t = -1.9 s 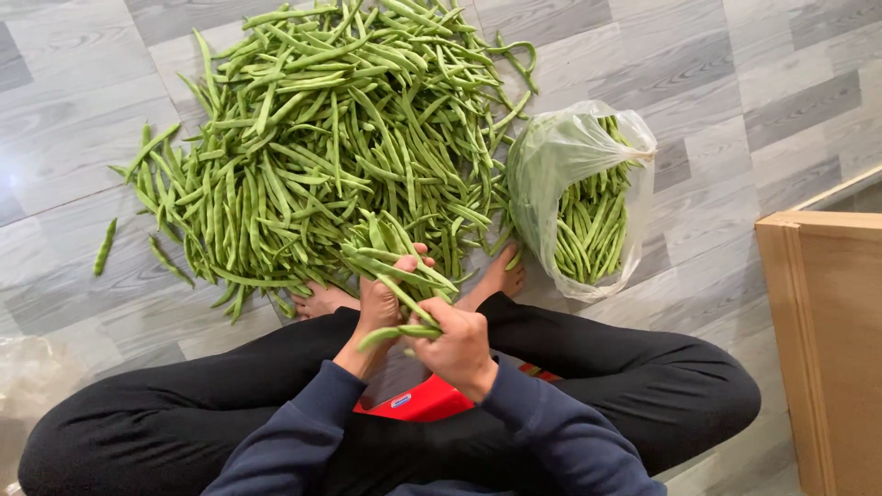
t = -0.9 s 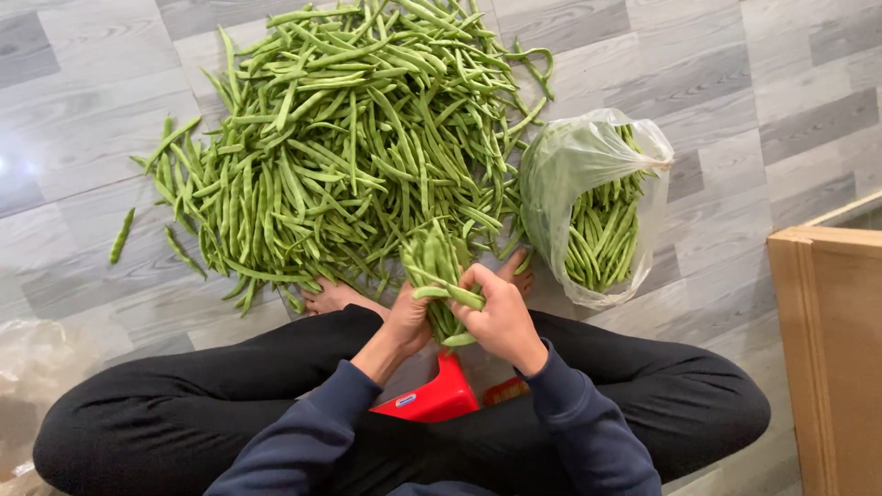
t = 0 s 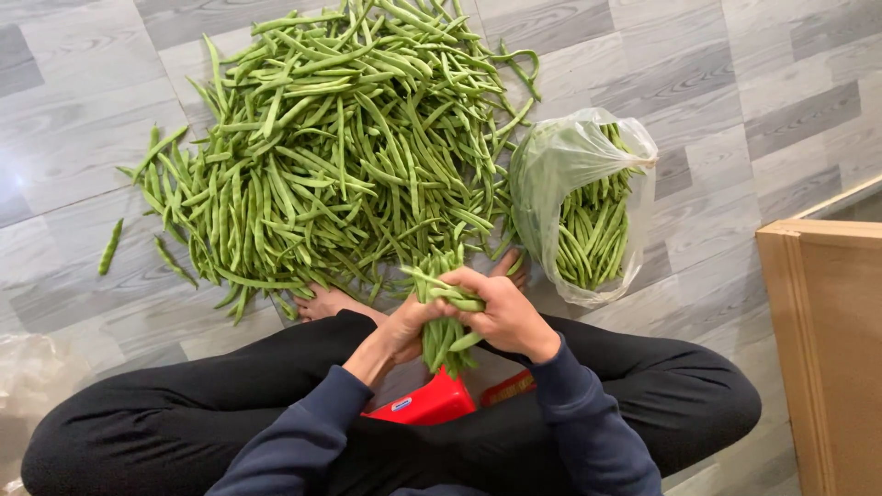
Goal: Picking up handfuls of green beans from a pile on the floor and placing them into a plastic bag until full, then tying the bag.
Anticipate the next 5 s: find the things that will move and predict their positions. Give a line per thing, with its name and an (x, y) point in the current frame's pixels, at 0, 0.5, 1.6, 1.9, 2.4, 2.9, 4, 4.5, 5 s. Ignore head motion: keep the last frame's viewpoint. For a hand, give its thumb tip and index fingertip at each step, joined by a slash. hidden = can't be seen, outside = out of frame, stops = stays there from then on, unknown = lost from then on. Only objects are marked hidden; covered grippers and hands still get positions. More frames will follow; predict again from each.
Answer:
clear plastic bag of green beans: (583, 205) (583, 205) (583, 205) (583, 205) (583, 205) (607, 190) (617, 192) (617, 204) (608, 196)
bunch of green beans: (444, 306) (424, 283) (425, 283) (434, 282) (580, 244) (611, 241) (590, 238) hidden hidden
a few green bean pods: hidden hidden hidden hidden hidden (701, 325) (647, 308) (652, 307) (679, 298)
left hand: (457, 307)/(468, 280) (449, 288)/(447, 258) (443, 277)/(442, 266) (449, 272)/(446, 264) (606, 239)/(597, 247) (635, 238)/(627, 234) (608, 266)/(603, 236) (614, 252)/(620, 231) (439, 310)/(394, 299)
right hand: (440, 309)/(435, 284) (447, 269)/(429, 286) (449, 300)/(447, 254) (465, 303)/(453, 257) (623, 275)/(617, 252) (656, 317)/(668, 315) (651, 320)/(656, 315) (655, 319)/(664, 320) (626, 316)/(654, 270)

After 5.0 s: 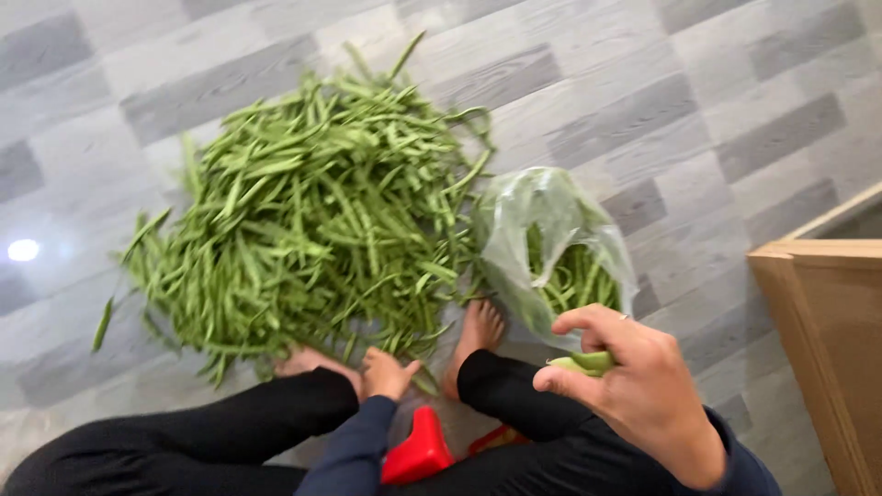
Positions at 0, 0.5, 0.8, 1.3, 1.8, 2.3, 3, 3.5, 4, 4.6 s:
bunch of green beans: hidden hidden hidden hidden hidden hidden hidden (376, 293) (346, 257) (334, 335)
a few green bean pods: (586, 362) (449, 354) (451, 357) (427, 341) (443, 308) (428, 307) (430, 304) (428, 298) (446, 257) hidden
left hand: (421, 363)/(375, 355) (403, 374)/(381, 371) (397, 368)/(392, 358) (425, 379)/(430, 367) (421, 376)/(419, 377) (424, 313)/(412, 314) (386, 314)/(366, 288) (406, 310)/(378, 294) (378, 276)/(360, 246) (356, 332)/(350, 295)
right hand: (537, 384)/(560, 335) (439, 373)/(455, 346) (441, 367)/(458, 347) (410, 350)/(435, 327) (420, 327)/(444, 305) (409, 324)/(434, 299) (409, 323)/(430, 298) (407, 316)/(427, 292) (401, 278)/(417, 251) (340, 371)/(353, 356)

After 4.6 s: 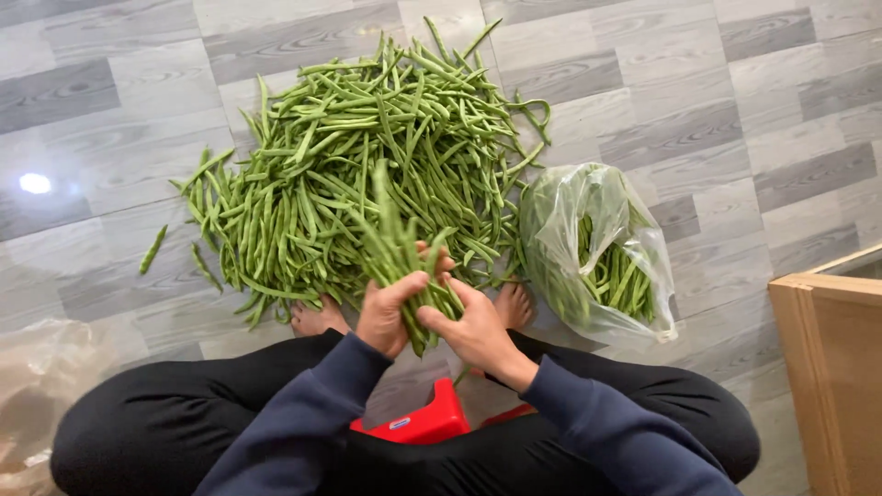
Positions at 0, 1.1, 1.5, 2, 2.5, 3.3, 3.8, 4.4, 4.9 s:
bunch of green beans: (409, 276) (445, 301) (469, 314) (462, 311) (454, 313) (459, 313) (448, 323) (447, 312) (440, 302)
left hand: (432, 275)/(426, 242) (480, 293)/(463, 273) (481, 344)/(482, 320) (481, 339)/(478, 320) (477, 335)/(480, 313) (482, 339)/(477, 326) (475, 355)/(482, 330) (477, 329)/(479, 318) (473, 313)/(477, 307)
right hand: (413, 308)/(422, 298) (500, 265)/(447, 232) (468, 235)/(455, 256) (467, 264)/(468, 262) (701, 200)/(653, 221) (473, 263)/(482, 265) (470, 267)/(481, 277) (567, 221)/(555, 224) (521, 233)/(519, 237)

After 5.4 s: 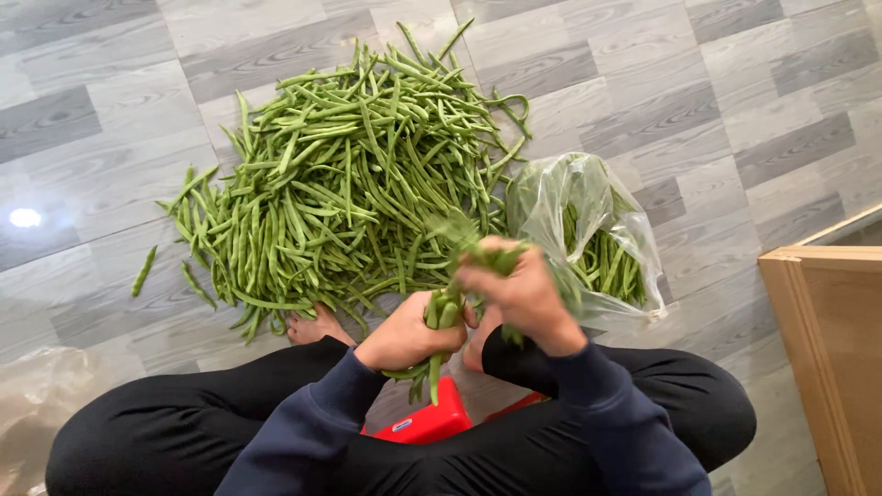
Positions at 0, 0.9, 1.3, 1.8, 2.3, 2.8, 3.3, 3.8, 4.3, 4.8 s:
bunch of green beans: (441, 320) (427, 305) (393, 283) (390, 286) (414, 288) (428, 297) (444, 324) (447, 334) (412, 292) (420, 293)
left hand: (467, 337)/(469, 329) (464, 311)/(454, 305) (385, 246)/(381, 250) (387, 249)/(384, 247) (438, 277)/(431, 269) (457, 287)/(452, 271) (473, 348)/(479, 321) (476, 359)/(477, 350) (426, 285)/(429, 256) (446, 292)/(444, 265)
right hand: (445, 274)/(455, 264) (456, 255)/(457, 257) (400, 311)/(415, 289) (410, 295)/(423, 289) (459, 245)/(467, 251) (453, 275)/(437, 232) (473, 245)/(466, 213) (535, 228)/(530, 209) (447, 311)/(439, 331) (443, 276)/(437, 272)

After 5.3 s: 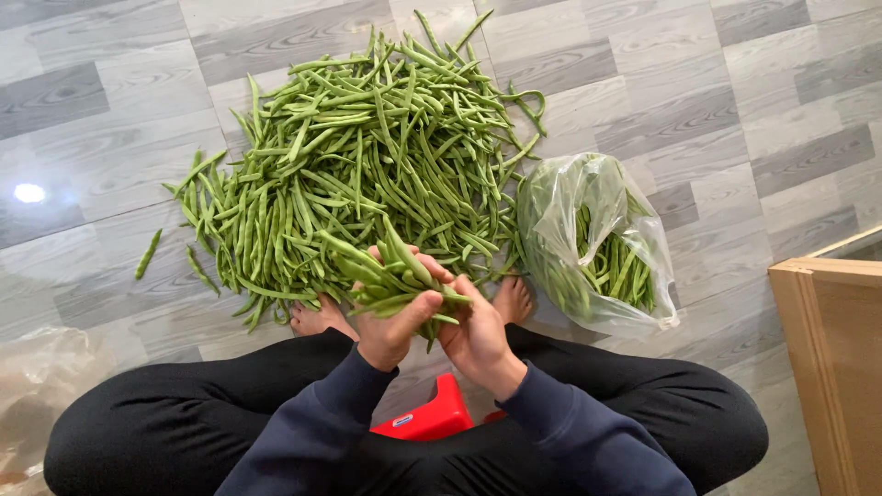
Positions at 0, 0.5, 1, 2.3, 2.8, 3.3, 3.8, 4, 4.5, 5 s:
bunch of green beans: (397, 282) (364, 269) (287, 252) (463, 326) (449, 294) (462, 316) (468, 338) (470, 348) (454, 300) (463, 330)
left hand: (448, 297)/(417, 251) (401, 267)/(377, 227) (297, 236)/(278, 202) (488, 369)/(490, 350) (481, 296)/(477, 280) (502, 342)/(492, 322) (491, 370)/(495, 343) (486, 383)/(502, 348) (465, 291)/(470, 271) (481, 327)/(493, 308)
right hand: (460, 271)/(431, 271) (437, 293)/(405, 287) (513, 294)/(492, 296) (499, 258)/(461, 264) (479, 262)/(461, 243) (501, 235)/(499, 191) (460, 295)/(442, 293) (469, 314)/(457, 313) (474, 260)/(467, 249) (490, 237)/(461, 218)

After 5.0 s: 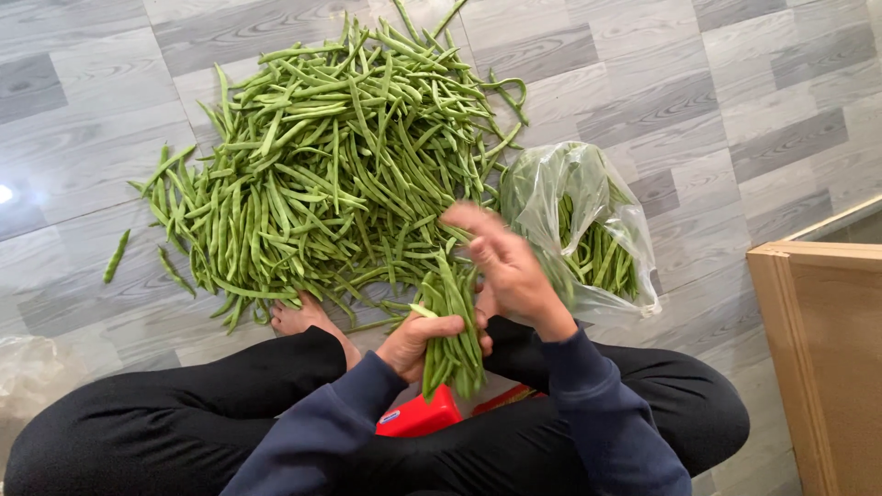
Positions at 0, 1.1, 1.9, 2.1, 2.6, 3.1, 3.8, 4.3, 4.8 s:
clear plastic bag of green beans: (579, 229) (579, 229) (607, 228) (610, 219) (591, 215) (585, 222) (560, 237) (582, 246) (639, 247)
bunch of green beans: (449, 328) (655, 248) (566, 304) (557, 250) hidden hidden hidden hidden hidden
left hand: (467, 325)/(479, 304) (672, 272)/(656, 194) (600, 214)/(571, 226) (604, 205)/(596, 224) (565, 192)/(565, 208) (609, 169)/(602, 171) (588, 174)/(595, 157) (605, 175)/(644, 139) (706, 187)/(763, 161)
right hand: (474, 234)/(444, 214) (613, 248)/(625, 231) (582, 337)/(577, 315) (568, 267)/(560, 234) (492, 229)/(505, 217) (487, 233)/(501, 213) (544, 279)/(544, 285) (667, 327)/(677, 331) (737, 309)/(735, 321)

